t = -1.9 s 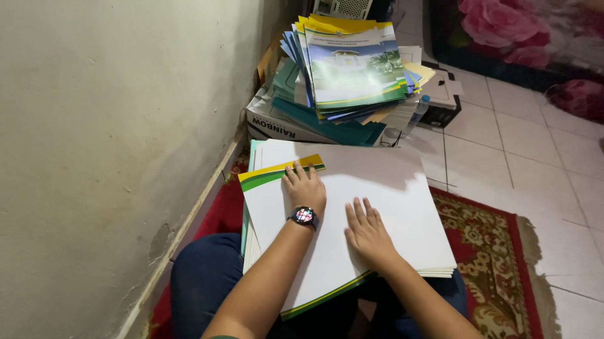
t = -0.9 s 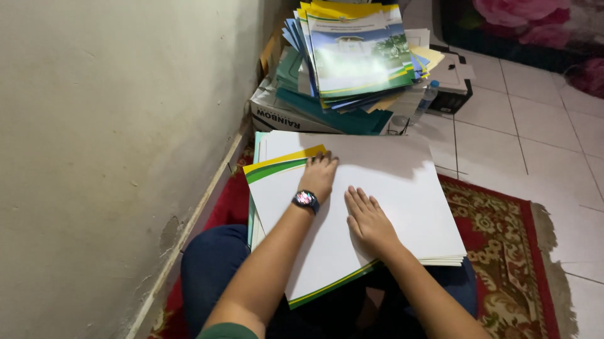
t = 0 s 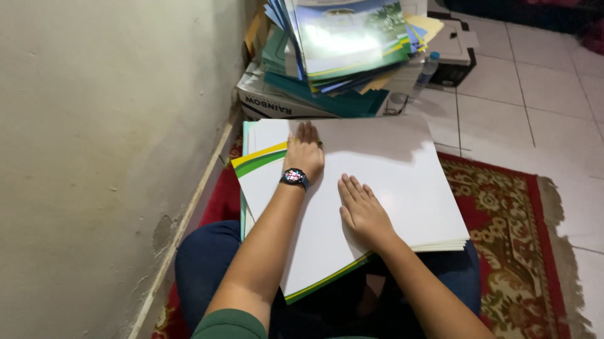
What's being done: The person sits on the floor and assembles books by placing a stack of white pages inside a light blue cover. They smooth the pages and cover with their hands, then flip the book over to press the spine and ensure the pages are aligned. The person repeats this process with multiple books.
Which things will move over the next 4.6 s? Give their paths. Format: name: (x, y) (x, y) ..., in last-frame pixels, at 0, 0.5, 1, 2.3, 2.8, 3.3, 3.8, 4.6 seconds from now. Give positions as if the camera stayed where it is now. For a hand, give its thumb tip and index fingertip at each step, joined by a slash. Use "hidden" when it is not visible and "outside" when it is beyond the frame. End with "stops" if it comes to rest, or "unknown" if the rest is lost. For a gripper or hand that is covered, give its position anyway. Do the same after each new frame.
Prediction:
printed folder cover with yellow and green bands: (304, 217) (306, 215) (299, 210) (312, 215) (362, 188) (384, 184) (381, 93) (347, 29)
printed folder cover with yellow and green bands: (382, 179) (382, 179) (382, 179) (382, 179) (382, 179) (382, 179) (382, 179) (352, 182)
left hand: (321, 147)/(316, 128) (318, 147)/(315, 127) (319, 145)/(314, 127) (350, 259)/(353, 227) (329, 255)/(336, 236) (325, 222)/(330, 224) (331, 179)/(329, 162) (360, 219)/(353, 190)
right hand: (340, 205)/(338, 182) (325, 165)/(324, 143) (343, 219)/(341, 193) (405, 212)/(385, 203) (395, 263)/(397, 237) (477, 234)/(439, 226) (395, 181)/(387, 179) (359, 158)/(356, 161)

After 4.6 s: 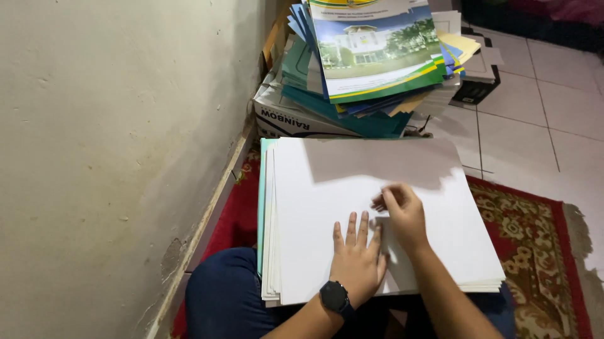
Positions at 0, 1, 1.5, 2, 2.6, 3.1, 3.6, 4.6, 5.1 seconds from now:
printed folder cover with yellow and green bands: (379, 215) (373, 208) (384, 211) (348, 211) (323, 214) stops
left hand: (388, 255)/(381, 223) (388, 251)/(377, 221) (383, 255)/(371, 224) (372, 253)/(368, 229) outside (370, 242)/(369, 217) (363, 235)/(358, 210) (358, 228)/(342, 203) (380, 230)/(341, 204)
right hand: (388, 189)/(384, 191) (451, 251)/(484, 242) (511, 249)/(529, 235) (465, 279)/(428, 250) (375, 251)/(373, 222) (369, 254)/(368, 226) (365, 232)/(365, 206) (361, 231)/(365, 204) (349, 192)/(355, 167)

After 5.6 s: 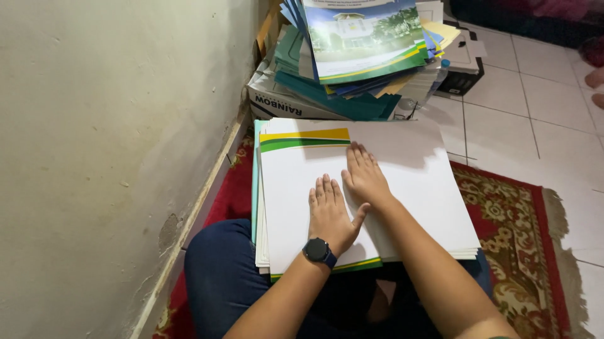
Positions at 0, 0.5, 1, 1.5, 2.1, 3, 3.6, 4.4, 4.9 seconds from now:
printed folder cover with yellow and green bands: (313, 200) (314, 200) (317, 201) (316, 201) (319, 200) (321, 205) (323, 211) stops
left hand: (370, 206)/(334, 183) (374, 206)/(337, 183) (363, 200)/(337, 182) (347, 205)/(337, 183) (346, 207)/(336, 180) (357, 155)/(350, 134) (343, 157)/(334, 137) (350, 150)/(330, 132) (346, 152)/(335, 139)
right hand: (342, 172)/(348, 149) (343, 175)/(350, 152) (341, 154)/(347, 132) (349, 178)/(353, 155) (348, 163)/(352, 140) (363, 212)/(363, 184) (358, 204)/(356, 178) (344, 178)/(343, 154) (339, 170)/(337, 144)

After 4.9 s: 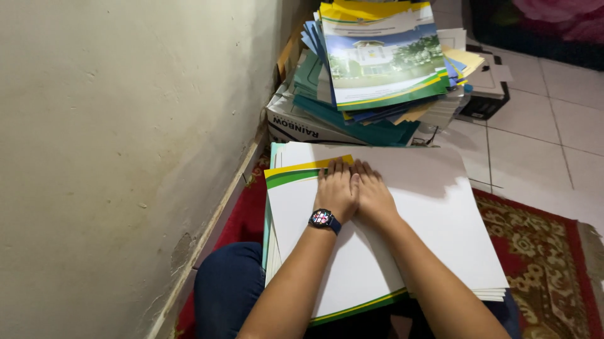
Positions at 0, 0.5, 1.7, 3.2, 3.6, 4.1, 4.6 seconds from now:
printed folder cover with yellow and green bands: (335, 235) (330, 238) (330, 234) (337, 241) (361, 262) (434, 226) (422, 223)
left hand: (358, 177)/(348, 162) (362, 179)/(356, 157) (346, 184)/(335, 165) (364, 304)/(376, 277) outside/(404, 315) (343, 278)/(335, 246) (366, 246)/(361, 223)
right hand: (351, 193)/(350, 168) (380, 262)/(381, 231) (346, 178)/(347, 156) (396, 260)/(396, 237) (409, 262)/(397, 245) (489, 259)/(495, 234) (481, 257)/(477, 230)

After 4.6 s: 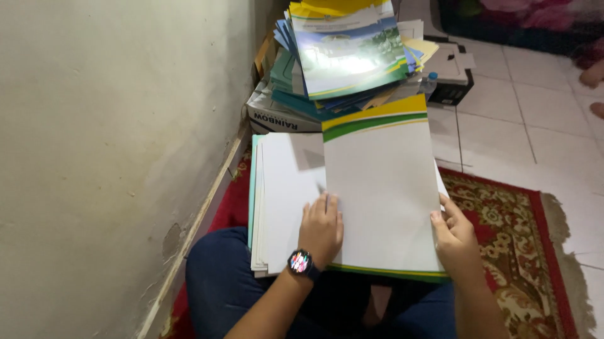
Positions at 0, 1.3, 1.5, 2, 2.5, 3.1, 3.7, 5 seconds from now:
printed folder cover with yellow and green bands: (382, 188) (338, 194) (354, 204) (403, 163) (355, 45) (357, 54) stops
printed folder cover with yellow and green bands: (294, 193) (294, 193) (294, 193) (294, 193) (294, 193) (294, 193) (294, 193) (351, 192)
left hand: (341, 217)/(335, 198) (324, 208)/(320, 231) (329, 212)/(324, 231) (338, 222)/(335, 237) (344, 224)/(337, 235) (347, 230)/(340, 236) (369, 239)/(362, 222) (362, 235)/(359, 225)
right hand: (435, 214)/(433, 193) (413, 235)/(398, 227) (412, 245)/(406, 245) (467, 203)/(455, 199) (388, 87)/(386, 90) (482, 228)/(485, 220) (435, 279)/(466, 269) (428, 232)/(424, 220)

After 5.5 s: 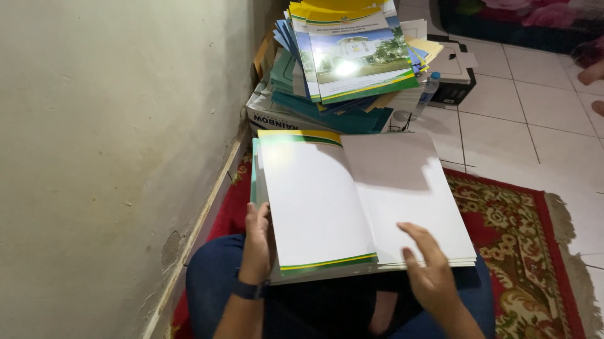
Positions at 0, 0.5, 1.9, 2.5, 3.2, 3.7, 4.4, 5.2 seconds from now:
printed folder cover with yellow and green bands: (316, 202) (324, 208) (313, 221) (315, 219) (314, 220) (316, 221) (307, 219) (316, 217)
left hand: (261, 205)/(275, 206) (278, 229)/(269, 238) (337, 179)/(331, 158) (334, 176)/(325, 156) (348, 175)/(324, 159) (345, 173)/(320, 154) (347, 174)/(325, 159) (339, 169)/(320, 150)
right hand: (405, 249)/(399, 226) (388, 233)/(386, 221) (355, 221)/(351, 201) (345, 211)/(342, 187) (342, 209)/(342, 184) (323, 169)/(321, 146) (349, 225)/(349, 201) (337, 193)/(335, 171)

